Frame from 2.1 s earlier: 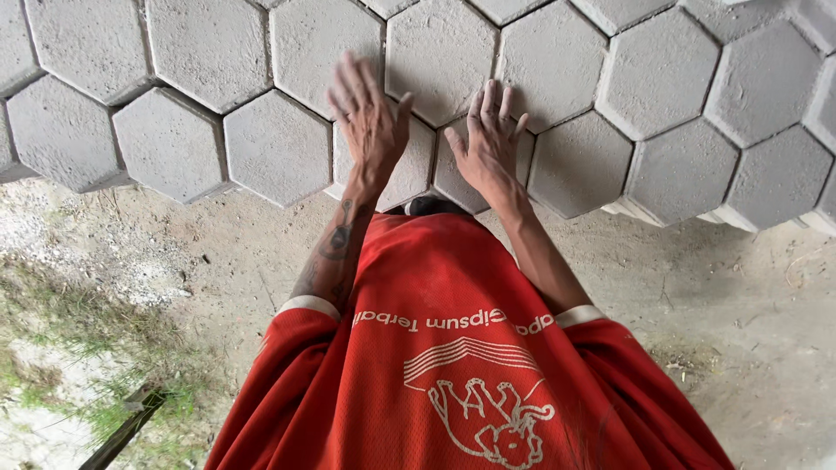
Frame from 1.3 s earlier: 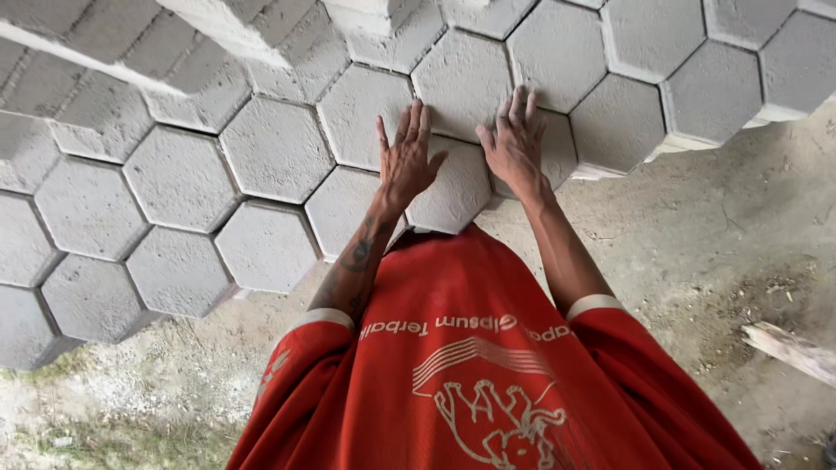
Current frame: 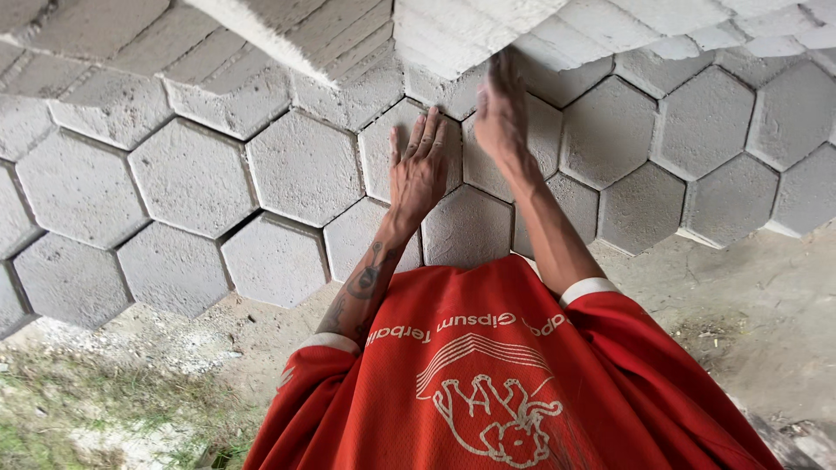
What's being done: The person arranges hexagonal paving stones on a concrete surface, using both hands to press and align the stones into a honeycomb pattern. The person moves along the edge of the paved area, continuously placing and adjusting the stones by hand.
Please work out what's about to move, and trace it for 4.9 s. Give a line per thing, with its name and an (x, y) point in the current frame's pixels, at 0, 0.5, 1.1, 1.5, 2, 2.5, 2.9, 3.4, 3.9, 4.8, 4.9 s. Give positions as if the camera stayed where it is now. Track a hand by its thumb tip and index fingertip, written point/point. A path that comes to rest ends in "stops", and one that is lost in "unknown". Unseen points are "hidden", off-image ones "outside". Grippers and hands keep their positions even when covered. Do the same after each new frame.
left hand: (447, 157)/(445, 120) (441, 165)/(445, 126) (421, 184)/(417, 147) (402, 183)/(395, 143) (405, 180)/(394, 142) (418, 179)/(371, 134) (398, 195)/(361, 162) (411, 211)/(388, 183) (399, 229)/(370, 199) (349, 241)/(353, 210) (349, 240)/(354, 207)
right hand: (486, 89)/(494, 53) (463, 108)/(468, 79) (480, 152)/(504, 120) (432, 126)/(462, 88) (449, 158)/(449, 125) (468, 159)/(488, 125) (451, 177)/(466, 136) (466, 201)/(468, 177) (449, 240)/(463, 205) (423, 228)/(453, 205) (424, 226)/(454, 203)

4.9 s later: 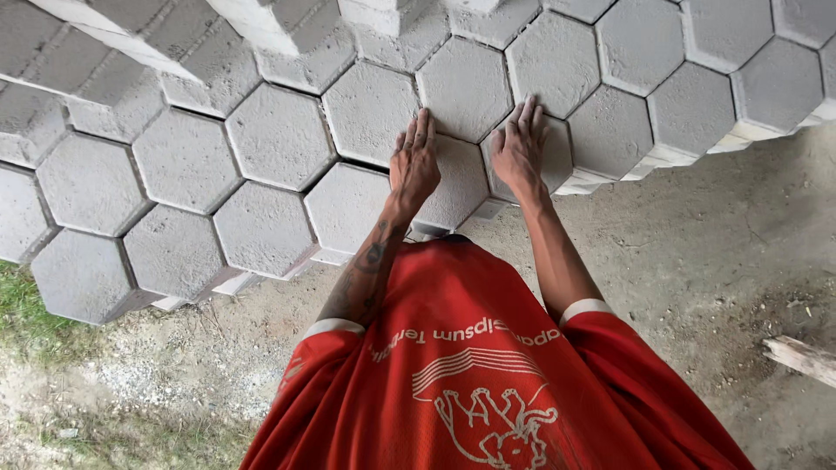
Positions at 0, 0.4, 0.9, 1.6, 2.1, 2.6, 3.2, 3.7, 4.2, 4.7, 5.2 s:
left hand: (430, 155)/(430, 122) (443, 136)/(436, 107) (435, 87)/(429, 54) (401, 75)/(397, 44) (401, 78)/(399, 43) (383, 75)/(380, 43) (386, 77)/(381, 44) (383, 77)/(380, 43) (385, 76)/(382, 41) (384, 79)/(382, 44) (409, 79)/(406, 44)
right hand: (495, 134)/(519, 106) (497, 125)/(521, 95) (451, 82)/(480, 43) (431, 30)/outside (426, 27)/outside (434, 24)/outside (408, 27)/outside (430, 35)/outside (402, 48)/(396, 20) (425, 30)/(441, 8) (450, 20)/(447, 4)

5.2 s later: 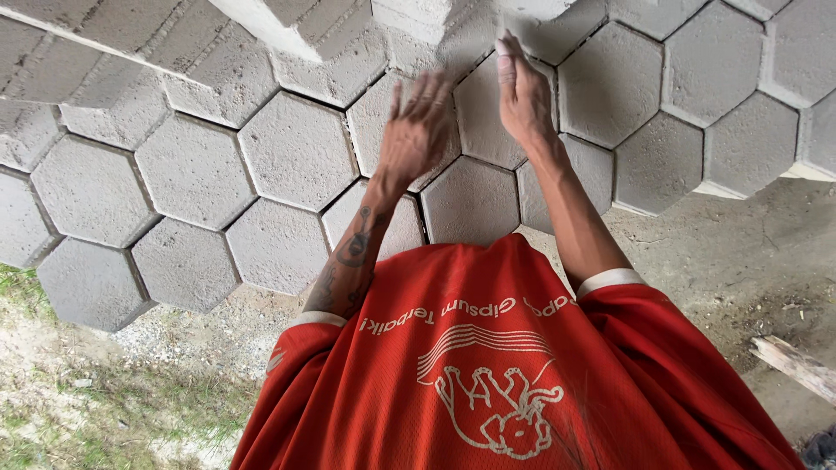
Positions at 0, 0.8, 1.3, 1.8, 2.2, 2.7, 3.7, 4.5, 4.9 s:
left hand: (448, 117)/(449, 79) (446, 87)/(419, 42) (402, 113)/(395, 80) (390, 159)/(381, 132) (386, 162)/(379, 137) (372, 171)/(363, 151) (355, 189)/(345, 159) (322, 153)/(316, 123) (310, 159)/(313, 125)
right hand: (505, 60)/(502, 35) (489, 75)/(488, 56) (415, 99)/(428, 55) (470, 142)/(492, 106) (430, 186)/(452, 143) (421, 190)/(444, 155) (410, 182)/(441, 154) (382, 107)/(417, 75) (374, 155)/(406, 127)

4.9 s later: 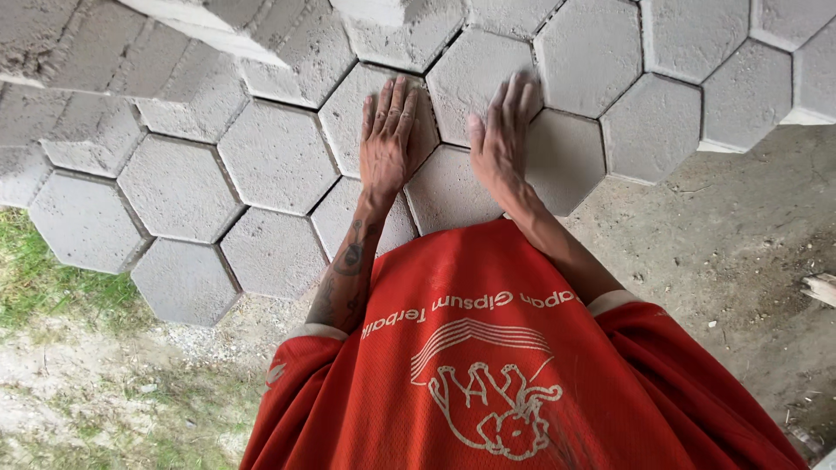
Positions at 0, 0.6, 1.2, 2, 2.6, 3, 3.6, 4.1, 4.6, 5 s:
left hand: (409, 127)/(413, 90) (397, 127)/(399, 86) (373, 116)/(369, 86) (369, 121)/(368, 87) (424, 91)/(415, 51) (400, 69)/(377, 30) (375, 87)/(365, 55) (350, 158)/(337, 135) (354, 168)/(343, 144) (349, 174)/(336, 149)
right hand: (475, 114)/(506, 81) (442, 108)/(457, 65) (432, 24)/outside (425, 48)/(434, 0) (442, 62)/(446, 27) (437, 59)/(442, 30) (413, 77)/(432, 32) (403, 159)/(399, 118) (419, 199)/(415, 163) (404, 222)/(416, 183)

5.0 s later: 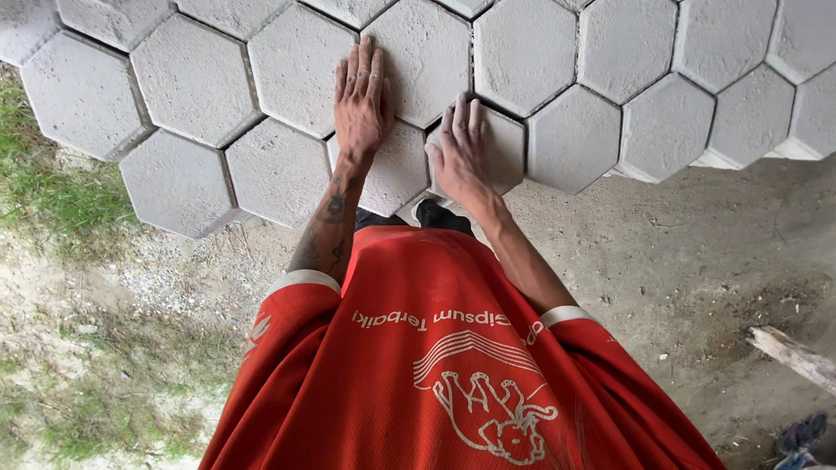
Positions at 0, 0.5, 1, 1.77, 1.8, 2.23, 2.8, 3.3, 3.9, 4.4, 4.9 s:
left hand: (384, 81)/(378, 49) (340, 96)/(336, 59) (312, 67)/(300, 27) (285, 54)/(280, 19) (285, 53)/(280, 18) (283, 54)/(278, 18) (279, 53)/(274, 16) (279, 50)/(274, 14) (205, 36)/(187, 1) (193, 37)/(176, 4) (194, 36)/(174, 0)
right hand: (427, 147)/(447, 108) (412, 137)/(436, 113) (348, 121)/(367, 78) (342, 72)/(357, 17) (333, 84)/(343, 28) (333, 71)/(348, 24) outside (351, 9)/outside (261, 3)/outside outside outside

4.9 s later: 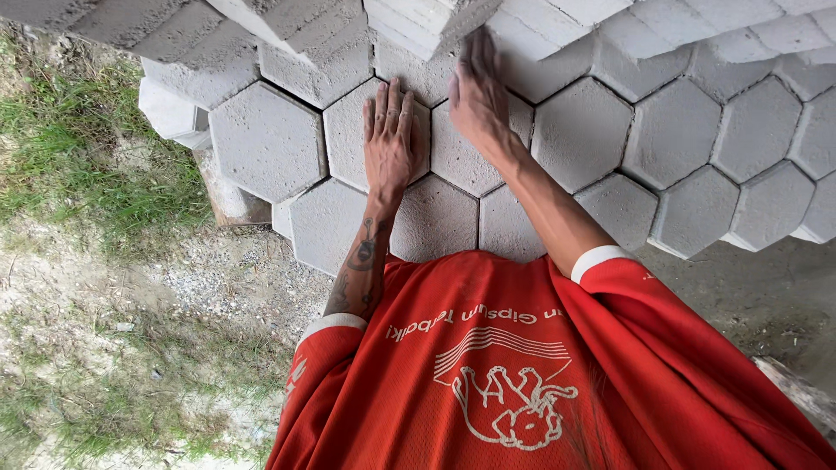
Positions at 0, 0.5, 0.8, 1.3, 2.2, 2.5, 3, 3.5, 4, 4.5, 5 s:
left hand: (415, 120)/(410, 91) (414, 159)/(409, 131) (419, 211)/(413, 185) (426, 259)/(416, 230) (377, 213)/(384, 180) (383, 201)/(391, 170) (365, 152)/(361, 120) (359, 145)/(356, 113) (417, 156)/(415, 122) (386, 81)/(363, 46) (353, 126)/(337, 94)
right hand: (457, 76)/(468, 35) (477, 144)/(492, 108) (484, 199)/(507, 169) (480, 251)/(491, 222) (444, 250)/(485, 232) (458, 230)/(502, 211) (471, 138)/(502, 111) (397, 95)/(428, 58) (451, 144)/(484, 117) (453, 139)/(484, 113) (387, 125)/(412, 84)

